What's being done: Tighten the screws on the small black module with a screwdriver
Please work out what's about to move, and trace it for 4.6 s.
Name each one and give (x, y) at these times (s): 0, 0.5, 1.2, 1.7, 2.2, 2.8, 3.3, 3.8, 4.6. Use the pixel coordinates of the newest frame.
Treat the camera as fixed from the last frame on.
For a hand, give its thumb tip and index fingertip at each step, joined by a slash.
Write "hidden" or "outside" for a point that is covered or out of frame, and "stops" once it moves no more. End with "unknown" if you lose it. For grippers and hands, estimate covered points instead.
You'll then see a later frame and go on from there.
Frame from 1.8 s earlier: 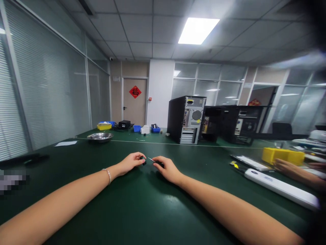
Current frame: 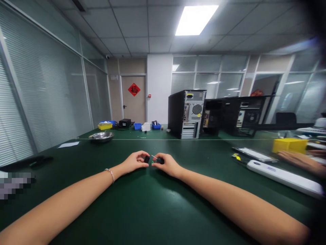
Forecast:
left hand: (149, 166)/(149, 157) (153, 168)/(152, 158) (153, 164)/(151, 158) (153, 162)/(150, 159) (149, 156)/(150, 156) (149, 156)/(150, 156) (151, 161)/(151, 155) stops
right hand: (152, 165)/(154, 162) (152, 163)/(152, 159) (152, 163)/(151, 160) (151, 165)/(149, 161) (155, 155)/(157, 161) (153, 156)/(159, 165) (154, 155)/(158, 165) (154, 157)/(156, 164) (154, 159)/(155, 164)

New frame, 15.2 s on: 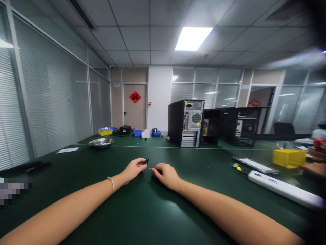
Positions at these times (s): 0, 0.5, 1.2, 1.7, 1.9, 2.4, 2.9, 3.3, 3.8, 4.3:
small black module: (146, 162) (148, 167) (147, 167) (147, 169) (148, 169) (148, 169) (144, 165) (142, 161) (144, 164) (148, 166)
left hand: (148, 167)/(148, 161) (149, 168)/(151, 165) (149, 169)/(150, 166) (149, 170)/(151, 167) (150, 171)/(151, 168) (149, 170)/(151, 167) (147, 164)/(146, 161) (147, 162)/(146, 161) (148, 166)/(147, 163) (150, 167)/(151, 164)

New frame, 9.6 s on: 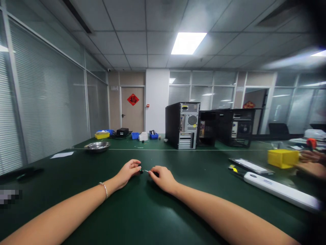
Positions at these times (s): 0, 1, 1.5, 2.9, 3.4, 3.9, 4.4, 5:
small black module: (141, 169) (142, 169) (144, 172) (142, 170) (141, 169) (144, 176) (140, 173) (142, 170)
left hand: (142, 167)/(141, 163) (144, 169)/(144, 167) (146, 172)/(145, 170) (143, 169)/(141, 165) (145, 171)/(146, 168) (146, 177)/(149, 174) (144, 169)/(147, 166) (144, 177)/(147, 166)
right hand: (150, 172)/(150, 177) (150, 172)/(150, 176) (150, 173)/(151, 177) (151, 171)/(150, 175) (150, 171)/(150, 175) (151, 171)/(150, 175) (145, 180)/(149, 176) (147, 184)/(145, 178)

